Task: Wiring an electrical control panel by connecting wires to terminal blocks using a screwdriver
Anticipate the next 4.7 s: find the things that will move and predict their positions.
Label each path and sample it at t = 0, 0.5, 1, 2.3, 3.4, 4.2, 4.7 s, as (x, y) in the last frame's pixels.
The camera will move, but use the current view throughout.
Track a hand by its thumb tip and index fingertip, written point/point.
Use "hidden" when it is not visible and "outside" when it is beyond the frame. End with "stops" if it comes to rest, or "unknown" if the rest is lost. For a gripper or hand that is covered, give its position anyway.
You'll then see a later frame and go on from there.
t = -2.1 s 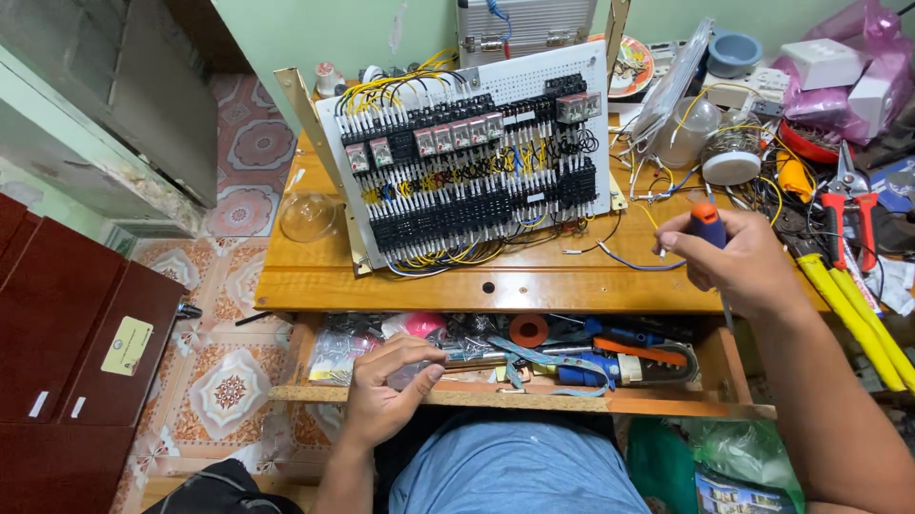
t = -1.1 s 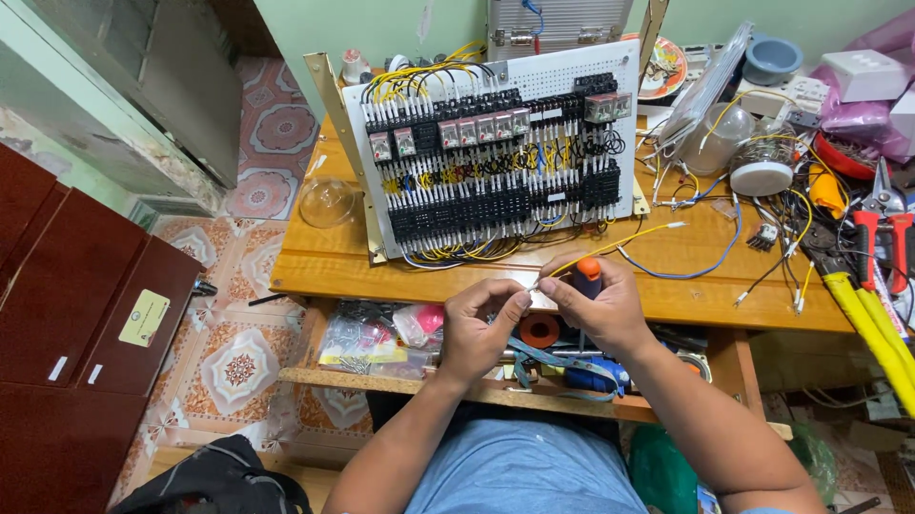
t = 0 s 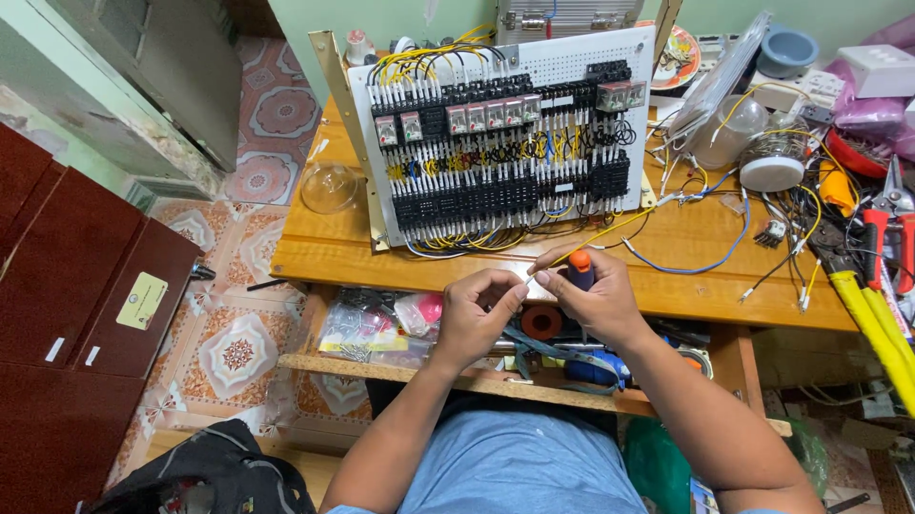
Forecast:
orange and blue screwdriver: (580, 273) (571, 281) (566, 276) (565, 274) (494, 88) (464, 83) hidden
short yellow wire with white ferrules: (603, 233) (580, 254) (401, 3) (460, 27) (475, 5) outside (467, 3)
left hand: (525, 286)/(524, 286) (522, 282)/(524, 275) (430, 58)/(426, 55) (450, 61)/(446, 51) stops
right hand: (543, 268)/(546, 255) (527, 278)/(526, 267) (530, 277)/(529, 268) (528, 278)/(529, 274) (499, 100)/(501, 91) (472, 97)/(463, 84) (464, 99)/(442, 80)

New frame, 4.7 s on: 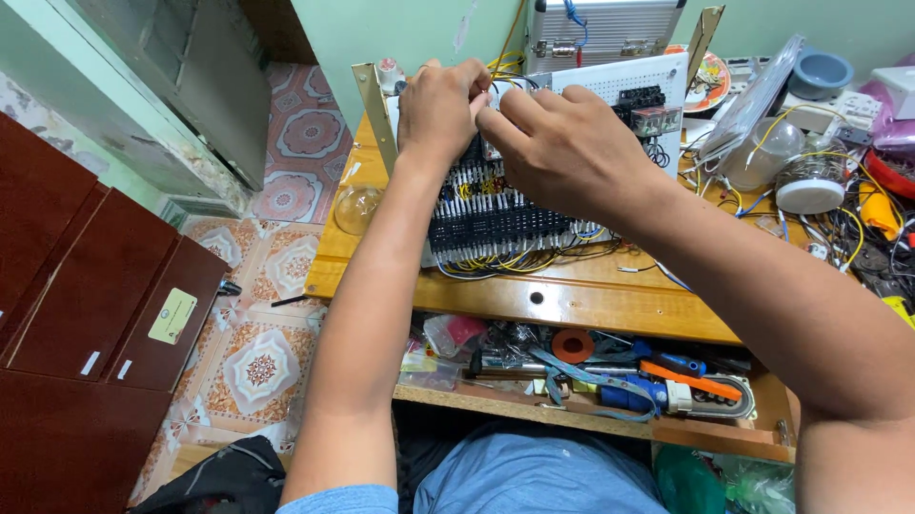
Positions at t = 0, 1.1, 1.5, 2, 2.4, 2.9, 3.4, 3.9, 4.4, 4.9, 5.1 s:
orange and blue screwdriver: hidden (644, 8) (629, 51) (601, 76) (598, 62) (611, 68) (603, 73) (603, 71) stops
short yellow wire with white ferrules: (506, 40) (529, 57) (535, 58) (538, 72) (545, 71) (571, 77) (574, 79) (574, 76) (581, 73) (575, 76) (574, 77)
left hand: (486, 97)/(483, 86) (491, 92)/(491, 85) (497, 85)/(485, 69) (483, 80)/(517, 61) (481, 85)/(512, 72) (568, 82)/(567, 71) (570, 79)/(568, 72) stops
right hand: (510, 137)/(489, 119) outside/(606, 17) (590, 57)/(584, 58) (585, 84)/(591, 86) (594, 74)/(595, 84) (584, 88)/(585, 95) (571, 102)/(580, 98) (566, 98)/(580, 97) (571, 96)/(585, 94) stops

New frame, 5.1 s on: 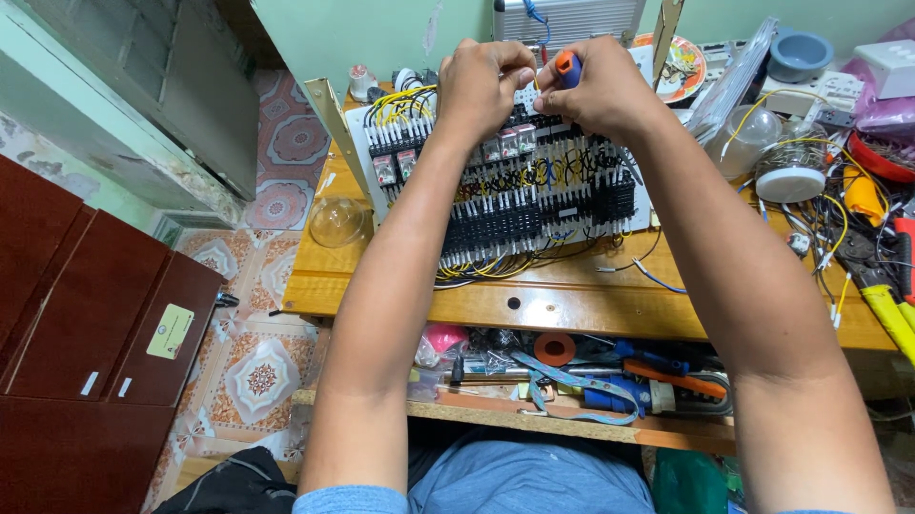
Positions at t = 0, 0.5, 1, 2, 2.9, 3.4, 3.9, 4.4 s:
orange and blue screwdriver: (568, 70) (569, 70) (566, 72) (559, 76) (595, 47) (621, 95) (603, 131) (600, 136)
right hand: (532, 104)/(544, 92) (535, 106)/(540, 88) (542, 106)/(543, 87) (539, 97)/(546, 81) (563, 68)/(563, 54) (578, 109)/(600, 90) (597, 139)/(609, 113) (593, 148)/(607, 123)

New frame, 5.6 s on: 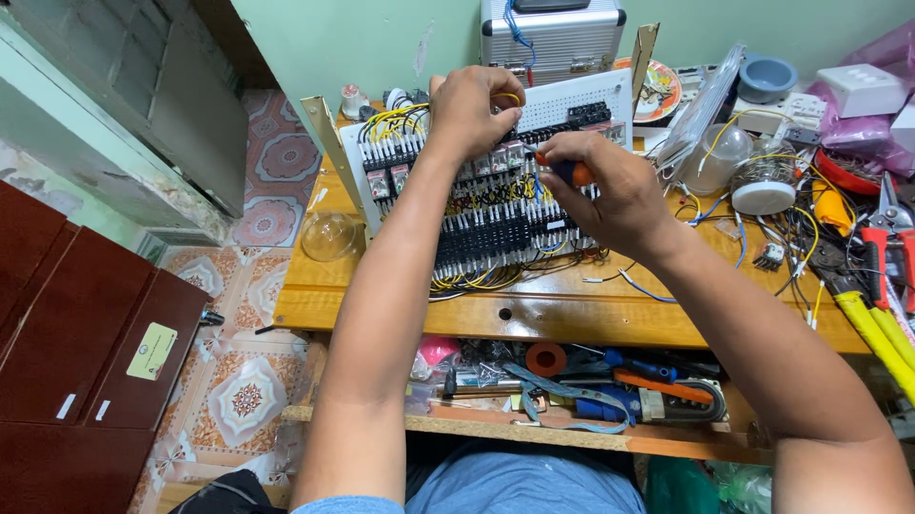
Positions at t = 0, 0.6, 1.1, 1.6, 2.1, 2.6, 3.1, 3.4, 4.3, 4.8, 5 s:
orange and blue screwdriver: (558, 166) (546, 159) (537, 159) (536, 157) (536, 156) (544, 148) (580, 145) (595, 145) (607, 151) (602, 154) (601, 155)
right hand: (545, 176)/(551, 157) (543, 164)/(543, 146) (531, 168)/(539, 154) (533, 161)/(535, 151) (549, 171)/(535, 154) (552, 156)/(548, 152) (584, 150)/(592, 154) (600, 150)/(607, 155) (613, 158)/(619, 162) (608, 161)/(614, 166) (606, 161)/(612, 167)

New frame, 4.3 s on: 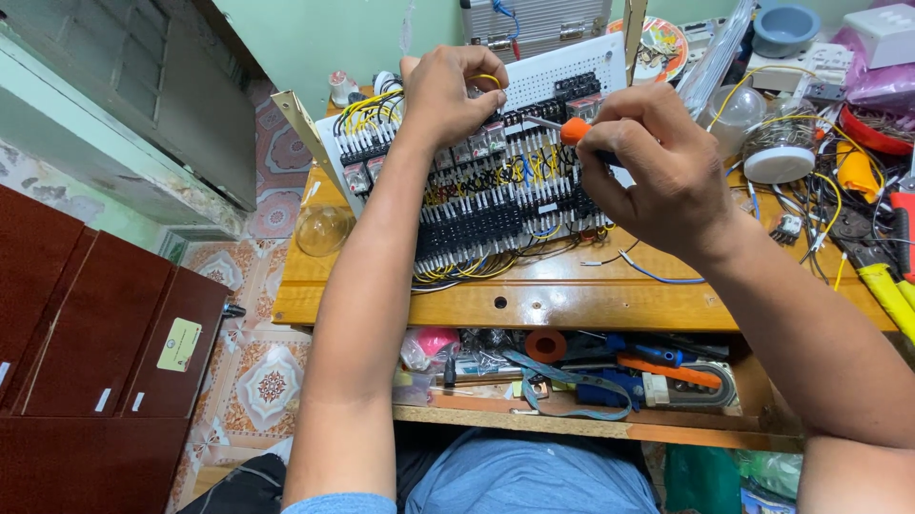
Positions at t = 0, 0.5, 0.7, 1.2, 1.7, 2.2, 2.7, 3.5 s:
orange and blue screwdriver: (578, 133) (572, 137) (571, 138) (566, 139) (552, 133) (532, 135) (519, 136) (482, 119)
right hand: (586, 140)/(591, 145) (580, 144)/(585, 150) (578, 144)/(584, 151) (573, 146)/(579, 150) (558, 139)/(562, 140) (534, 140)/(541, 142) (532, 150)/(525, 146) (505, 141)/(503, 119)

